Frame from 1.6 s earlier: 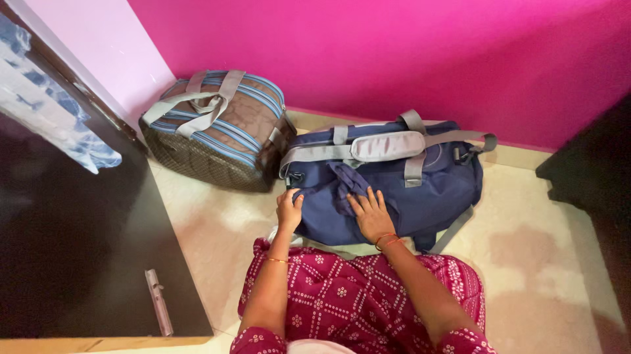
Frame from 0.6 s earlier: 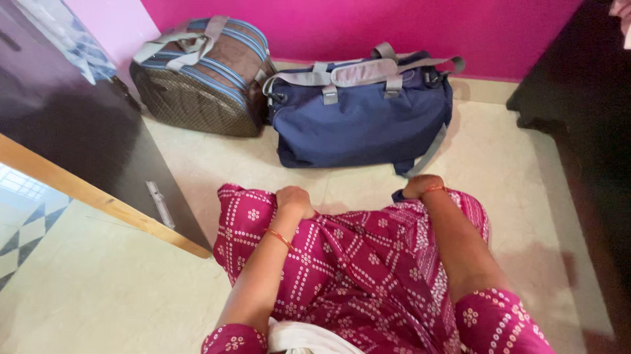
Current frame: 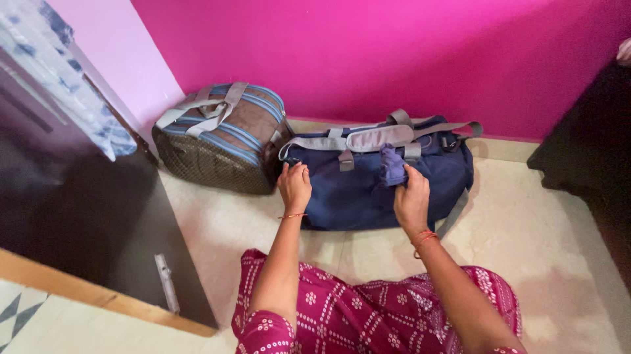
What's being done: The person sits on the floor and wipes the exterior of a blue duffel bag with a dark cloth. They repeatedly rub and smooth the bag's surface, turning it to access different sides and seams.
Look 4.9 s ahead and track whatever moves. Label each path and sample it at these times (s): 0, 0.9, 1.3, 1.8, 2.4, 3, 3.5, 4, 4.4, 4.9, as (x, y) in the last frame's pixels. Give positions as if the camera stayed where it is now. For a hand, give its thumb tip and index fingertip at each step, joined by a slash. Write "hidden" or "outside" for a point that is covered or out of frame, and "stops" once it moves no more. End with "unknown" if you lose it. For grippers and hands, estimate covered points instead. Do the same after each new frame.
navy blue duffel bag with grey straps: (377, 177) (374, 173) (378, 174) (377, 170) (380, 168) (380, 168) (377, 170) (377, 169) (378, 166) (386, 165)
dark purple-blue cloth: (393, 167) (337, 167) (419, 184) (343, 201) (410, 196) (482, 171) (480, 183) (468, 186) (460, 172) (455, 196)
left hand: (307, 173)/(307, 167) (315, 177)/(307, 172) (324, 175)/(317, 172) (318, 185)/(316, 182) (371, 291)/(366, 287) (396, 202)/(400, 196) (421, 167)/(418, 168) (425, 169)/(434, 157) (442, 152)/(442, 149) (436, 162)/(435, 146)
right hand: (398, 186)/(404, 166) (351, 185)/(343, 175) (416, 199)/(427, 185) (347, 216)/(346, 199) (407, 208)/(420, 194) (465, 179)/(483, 181) (467, 190)/(485, 185) (460, 195)/(477, 185) (453, 183)/(474, 169) (443, 204)/(456, 196)

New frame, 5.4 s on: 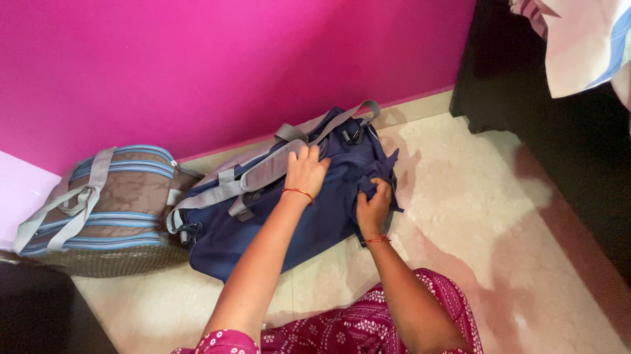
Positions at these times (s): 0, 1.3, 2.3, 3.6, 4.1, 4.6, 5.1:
navy blue duffel bag with grey straps: (286, 199) (303, 192) (285, 202) (267, 203) (286, 200) (282, 203) (279, 201)
dark purple-blue cloth: (379, 180) (384, 196) (355, 180) (285, 276) (317, 203) (290, 228) (404, 170)
left hand: (322, 168)/(326, 162) (328, 237)/(330, 210) (215, 249)/(206, 244) (214, 237)/(201, 234) (214, 241)/(201, 245) (265, 253)/(222, 238) (284, 254)/(265, 225)
right hand: (363, 192)/(373, 181) (378, 201)/(390, 191) (359, 201)/(353, 181) (304, 288)/(296, 283) (328, 215)/(325, 207) (286, 260)/(271, 249) (398, 176)/(405, 169)

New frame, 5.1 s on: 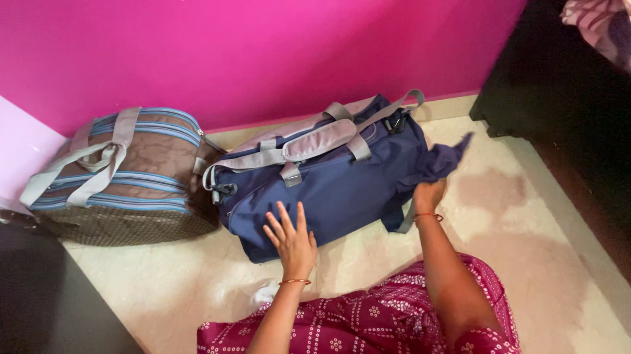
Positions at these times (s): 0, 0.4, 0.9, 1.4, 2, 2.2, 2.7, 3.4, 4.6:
navy blue duffel bag with grey straps: (320, 179) (321, 178) (326, 176) (322, 173) (325, 174) (332, 169) (328, 167) (329, 175) (329, 194)
dark purple-blue cloth: (435, 164) (352, 219) (395, 204) (384, 200) (391, 215) (342, 240) (390, 219) (384, 219) (338, 207)
left hand: (313, 234)/(298, 203) (316, 236)/(319, 201) (322, 241)/(316, 203) (319, 239)/(315, 203) (268, 224)/(250, 224) (260, 219)/(260, 225) (260, 215)/(269, 227) (261, 212)/(256, 237) (283, 222)/(276, 227)
right hand: (428, 170)/(435, 164) (333, 245)/(337, 240) (390, 227)/(396, 217) (376, 209)/(396, 207) (388, 207)/(392, 206) (348, 229)/(336, 225) (403, 206)/(384, 199) (386, 198)/(386, 189) (348, 210)/(339, 176)

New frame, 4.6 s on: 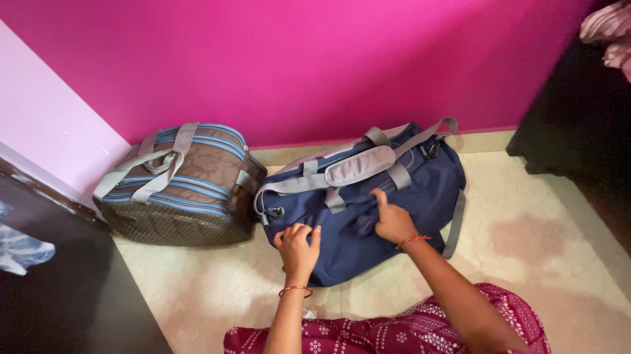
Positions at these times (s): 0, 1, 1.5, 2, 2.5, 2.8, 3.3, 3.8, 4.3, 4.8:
dark purple-blue cloth: (372, 218) (366, 228) (397, 218) (436, 205) (384, 228) (382, 228) (383, 237) (389, 240) (385, 244) (387, 251)
left hand: (320, 227)/(313, 232) (348, 209)/(344, 190) (383, 266)/(375, 228) (345, 208)/(338, 197) (363, 202)/(353, 181) (366, 220)/(366, 205) (379, 211)/(374, 199) (370, 207)/(365, 208) (375, 210)/(367, 208) (365, 199)/(362, 200)
right hand: (381, 222)/(374, 189) (378, 234)/(376, 216) (410, 233)/(393, 216) (450, 201)/(444, 190) (383, 221)/(378, 209) (383, 203)/(382, 204) (382, 211)/(379, 212) (379, 217)/(377, 221) (380, 210)/(374, 217) (373, 227)/(387, 235)

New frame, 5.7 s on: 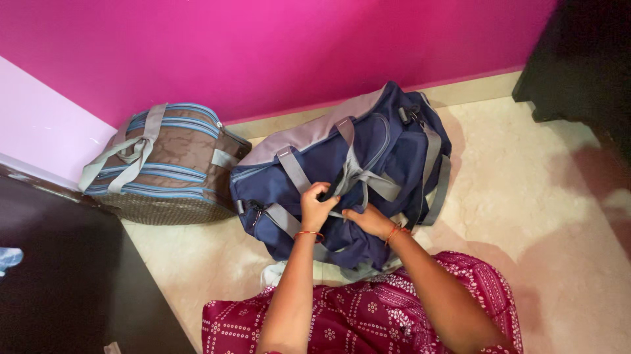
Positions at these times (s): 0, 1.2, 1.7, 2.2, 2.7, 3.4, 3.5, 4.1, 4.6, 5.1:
dark purple-blue cloth: (367, 243) (364, 256) (364, 256) (369, 248) (389, 269) (350, 205) (354, 210) (360, 194) (354, 201) (386, 174)
left hand: (335, 196)/(330, 194) (270, 140)/(238, 120) (323, 222)/(323, 206) (342, 235)/(338, 217) (337, 240)/(352, 211) (346, 237)/(344, 237) (340, 235)/(348, 230) (342, 224)/(331, 209) (336, 230)/(311, 199) (332, 207)/(317, 183)
right hand: (344, 213)/(341, 208) (344, 232)/(341, 240) (345, 237)/(343, 244) (351, 225)/(350, 229) (349, 259)/(356, 255) (341, 228)/(329, 216) (360, 225)/(343, 215) (359, 202)/(362, 183) (364, 191)/(371, 189) (378, 188)/(392, 171)

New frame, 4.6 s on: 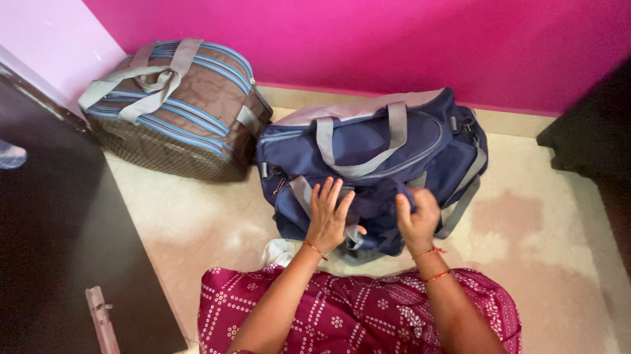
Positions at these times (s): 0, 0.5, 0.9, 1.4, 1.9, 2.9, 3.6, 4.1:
navy blue duffel bag with grey straps: (371, 171) (370, 167) (370, 176) (375, 170) (375, 170) (370, 178) (368, 184) (375, 178)
dark purple-blue cloth: (385, 202) (415, 181) (452, 174) (457, 212) (499, 212) (392, 157) (385, 141) (359, 138)
left hand: (367, 229)/(351, 191) (356, 201)/(347, 173) (355, 205)/(342, 188) (410, 293)/(419, 256) (414, 295)/(413, 291) (343, 188)/(335, 180) (340, 178)/(350, 145) (295, 127)/(292, 111)
right hand: (399, 194)/(405, 194) (403, 192)/(422, 179) (439, 198)/(443, 178) (470, 204)/(470, 185) (520, 219)/(523, 195) (389, 169)/(394, 151) (399, 151)/(392, 127) (343, 143)/(362, 125)

